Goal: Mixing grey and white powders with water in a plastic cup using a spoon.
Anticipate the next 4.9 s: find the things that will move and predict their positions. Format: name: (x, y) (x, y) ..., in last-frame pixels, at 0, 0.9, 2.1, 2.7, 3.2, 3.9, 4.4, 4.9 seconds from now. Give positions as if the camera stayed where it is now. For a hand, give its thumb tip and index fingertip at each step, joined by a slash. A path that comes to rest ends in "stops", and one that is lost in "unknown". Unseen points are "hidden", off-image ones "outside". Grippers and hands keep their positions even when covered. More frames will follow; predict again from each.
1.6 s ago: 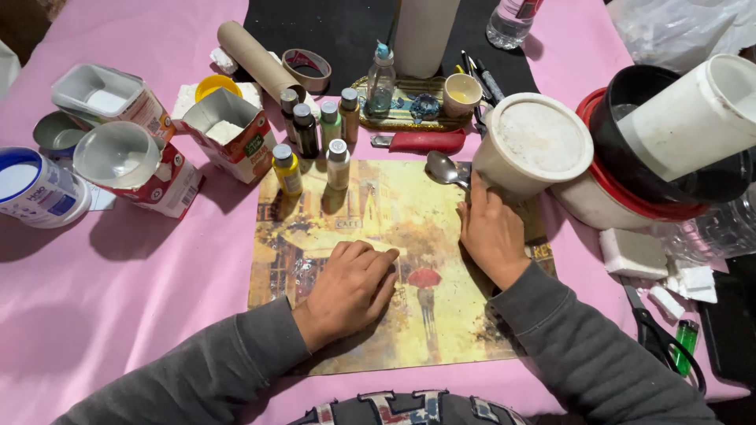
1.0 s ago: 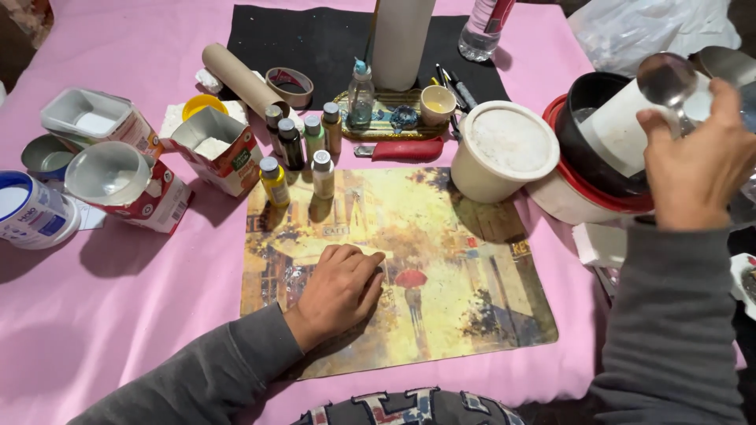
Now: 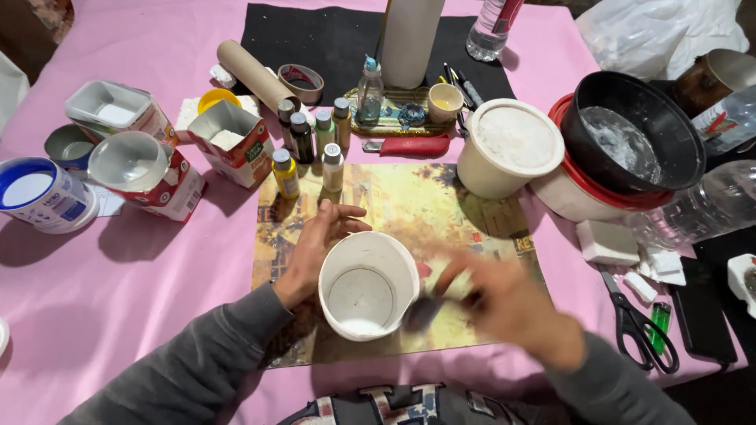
metal spoon: (442, 303) (488, 238) (486, 184) (466, 184) (487, 181) (391, 245) (393, 246) (472, 145)
tall white plastic cup: (367, 286) (366, 291) (348, 300) stops
plastic tub of grey powder: (504, 156) (481, 194) (423, 219) (423, 216) (431, 211) (427, 208) (425, 205) (419, 213)
round white plastic lid: (517, 138) (495, 179) (424, 209) (425, 205) (434, 195) (433, 194) (434, 193) (431, 202)
left hand: (324, 201)/(363, 215) (327, 208)/(361, 227) (371, 184)/(370, 197) (381, 185)/(371, 197) (378, 177)/(385, 187) (405, 238)/(408, 173) (410, 235)/(406, 177) (417, 266)/(416, 174)
right hand: (444, 306)/(420, 248) (508, 229)/(499, 218) (471, 199)/(476, 214) (467, 191)/(488, 200) (476, 196)/(489, 188) (398, 233)/(405, 229) (408, 237)/(406, 225) (473, 156)/(480, 149)

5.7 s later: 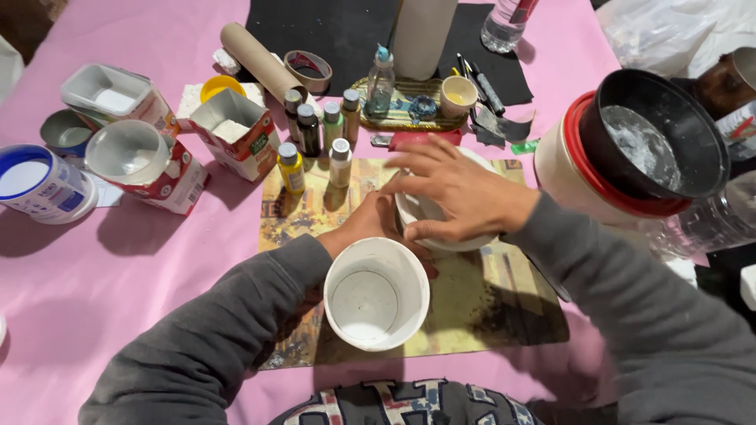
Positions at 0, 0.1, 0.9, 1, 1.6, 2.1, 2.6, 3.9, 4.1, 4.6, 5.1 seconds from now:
round white plastic lid: (451, 199) (448, 201) (448, 203) (447, 202) (446, 200) (448, 204) (449, 203) (457, 190) (458, 190) (506, 159) (524, 180)
left hand: (425, 267)/(433, 197) (423, 270)/(432, 200) (428, 264)/(433, 198) (426, 263)/(436, 202) (417, 271)/(427, 197) (419, 267)/(429, 201) (421, 258)/(431, 203) (432, 249)/(424, 143) (436, 244)/(427, 141) (481, 212)/(474, 108) (416, 160)/(434, 143)
right hand: (408, 234)/(389, 182) (406, 256)/(382, 196) (418, 254)/(391, 188) (415, 255)/(389, 188) (401, 254)/(398, 226) (390, 247)/(395, 208) (384, 223)/(397, 209) (503, 187)/(503, 187) (504, 190)/(511, 186) (562, 160)/(547, 164) (563, 201)/(550, 201)

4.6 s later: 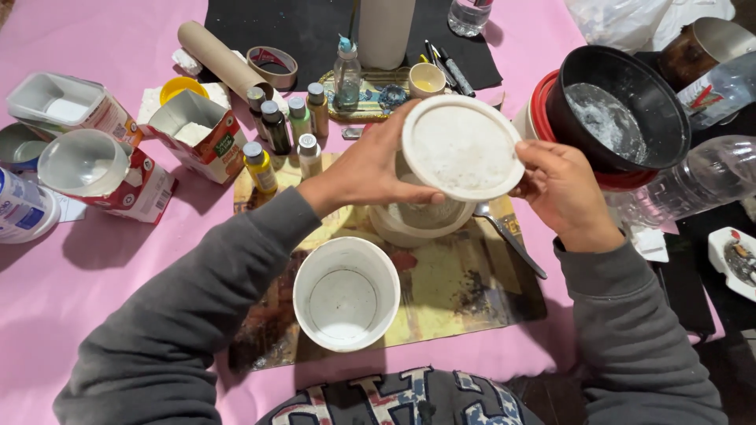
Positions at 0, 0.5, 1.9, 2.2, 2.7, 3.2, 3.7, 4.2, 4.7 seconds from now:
metal spoon: (503, 231) (503, 231) (549, 208) (499, 168) (463, 234) (456, 245) (457, 248) (468, 242) (476, 220)
plastic tub of grey powder: (421, 207) (417, 191) (402, 197) (405, 205) stops
round white plastic lid: (463, 148) (490, 167) (466, 172) stops
left hand: (441, 203)/(430, 97) (377, 154)/(395, 135) (381, 254)/(366, 157) (373, 253)/(364, 171) (377, 255)/(365, 185) (378, 254)/(365, 185) (378, 251)/(365, 182) (291, 229)/(311, 213) (326, 384)/(318, 248)
right hand: (521, 145)/(508, 150) (531, 185)/(519, 185) (586, 241)/(590, 233) (576, 166)/(552, 179) (523, 249)/(509, 234) (501, 249)/(488, 242) (500, 246)/(486, 243) (522, 236)/(507, 238) (544, 210)/(523, 217)

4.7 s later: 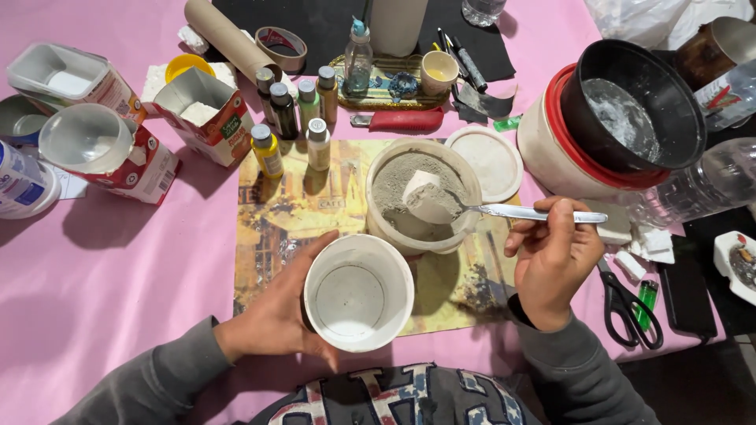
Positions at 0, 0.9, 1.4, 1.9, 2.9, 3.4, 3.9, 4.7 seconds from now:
metal spoon: (499, 210) (427, 284) (514, 205) (427, 220) (471, 236) (505, 240) (385, 296) (464, 234)
tall white plastic cup: (358, 293) (353, 293) (342, 297) (286, 254) (319, 259) (340, 265) (341, 274) (324, 265)
left hand: (336, 368)/(332, 232) (342, 361)/(337, 238) (324, 366)/(337, 243) (291, 326)/(272, 209) (315, 323)/(292, 206) (332, 328)/(315, 221) (334, 330)/(315, 224) (317, 324)/(293, 216)
right hand: (566, 203)/(543, 210) (492, 270)/(474, 279) (590, 205)/(563, 213) (451, 234)/(447, 227) (515, 251)/(509, 251) (581, 247)/(555, 256) (442, 322)/(424, 315) (514, 256)/(504, 244)

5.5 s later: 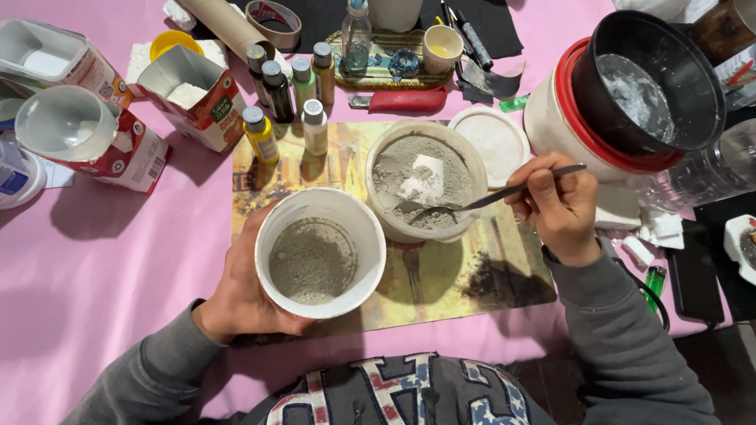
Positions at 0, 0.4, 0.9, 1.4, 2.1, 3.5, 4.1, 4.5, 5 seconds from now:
metal spoon: (490, 198) (488, 204) (490, 212) (503, 202) (531, 158) (412, 251) (505, 202) (527, 200) (498, 206)
tall white plastic cup: (319, 254) (323, 256) (325, 256) (327, 257) (328, 258) (340, 261) (322, 249) (265, 217) (272, 212)
left hand: (317, 317)/(287, 204) (316, 321)/(292, 205) (321, 315)/(299, 206) (324, 318)/(302, 208) (324, 318)/(301, 208) (331, 322)/(307, 210) (322, 314)/(292, 205) (289, 270)/(232, 189) (356, 334)/(332, 303)
right hand: (540, 172)/(520, 183) (540, 177)/(521, 189) (549, 192)/(527, 206) (571, 180)/(543, 194) (603, 139)/(577, 161) (493, 248)/(479, 252) (603, 193)/(557, 214) (614, 200)/(580, 204) (563, 215)/(541, 213)

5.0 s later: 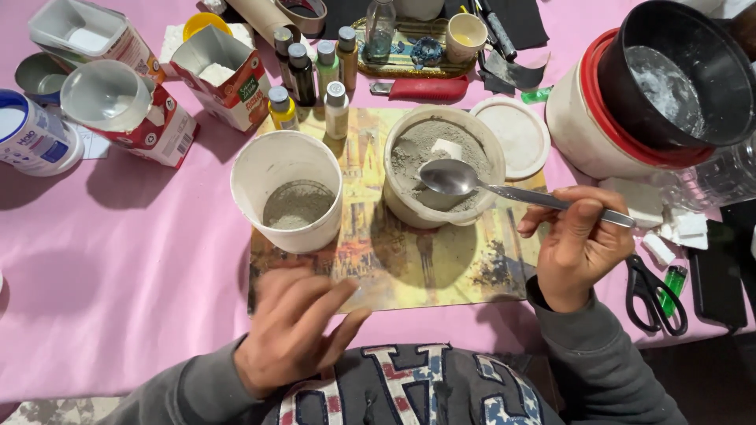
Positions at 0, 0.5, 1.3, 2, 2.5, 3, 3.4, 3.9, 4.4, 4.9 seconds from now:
metal spoon: (517, 194) (524, 198) (442, 244) (442, 243) (431, 243) (446, 247) (439, 240) (447, 241) stops
left hand: (366, 314)/(345, 281) (382, 294)/(365, 283) (359, 295)/(343, 295) (371, 289)/(366, 245) (347, 277)/(356, 234) (346, 270)/(352, 229) (363, 276)/(370, 236) (368, 269)/(373, 237) (368, 261)/(373, 233) (377, 273)/(377, 244)
right hand: (586, 204)/(562, 203) (595, 215)/(571, 206) (473, 259)/(463, 246) (482, 245)/(464, 243) (473, 224)/(456, 233) (492, 234)/(475, 240) (479, 228)/(463, 232) (489, 228)/(474, 235) (496, 230)/(481, 236) (488, 233)/(474, 237)

